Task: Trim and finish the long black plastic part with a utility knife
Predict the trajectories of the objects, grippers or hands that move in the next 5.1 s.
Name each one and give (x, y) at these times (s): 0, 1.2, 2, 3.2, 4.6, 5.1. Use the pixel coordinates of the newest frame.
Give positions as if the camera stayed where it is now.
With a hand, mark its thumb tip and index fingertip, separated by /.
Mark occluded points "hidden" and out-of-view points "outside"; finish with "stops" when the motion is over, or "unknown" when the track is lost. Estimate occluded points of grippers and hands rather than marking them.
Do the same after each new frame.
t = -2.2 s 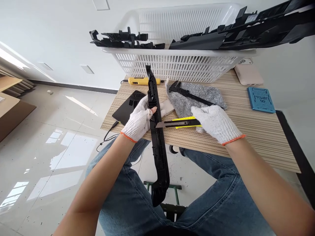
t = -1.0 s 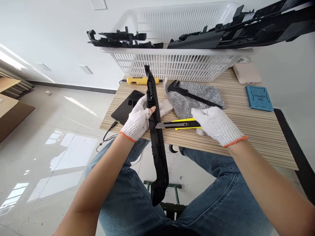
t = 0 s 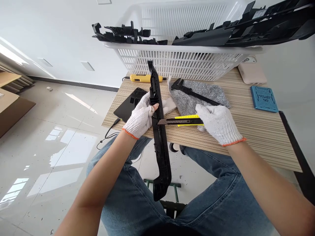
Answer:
long black plastic part: (159, 131) (160, 132) (160, 131) (159, 129) (160, 121) (159, 122)
left hand: (162, 104)/(158, 89) (163, 105)/(158, 91) (163, 105)/(159, 89) (162, 105)/(158, 89) (168, 101)/(160, 97) (167, 102)/(159, 97)
right hand: (195, 107)/(208, 121) (195, 109)/(203, 121) (193, 110)/(202, 119) (195, 107)/(204, 120) (192, 115)/(196, 117) unknown

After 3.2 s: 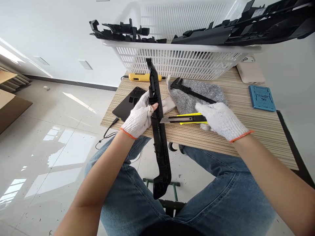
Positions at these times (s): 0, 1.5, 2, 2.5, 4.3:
long black plastic part: (158, 129) (159, 121) (158, 121) (158, 121) (158, 118)
left hand: (161, 104)/(157, 89) (167, 101)/(159, 97) (166, 102)/(158, 96) (165, 101)/(158, 96) (162, 100)/(157, 95)
right hand: (194, 106)/(202, 120) (191, 114)/(194, 116) unknown

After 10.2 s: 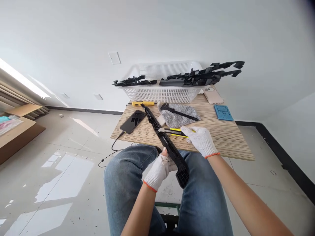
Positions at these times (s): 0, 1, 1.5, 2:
yellow utility knife: (175, 132) (202, 120) (177, 134) (177, 138)
right hand: (182, 127)/(184, 136) (185, 136)/(194, 135) (177, 137)/(177, 137) (177, 141)/(178, 138)

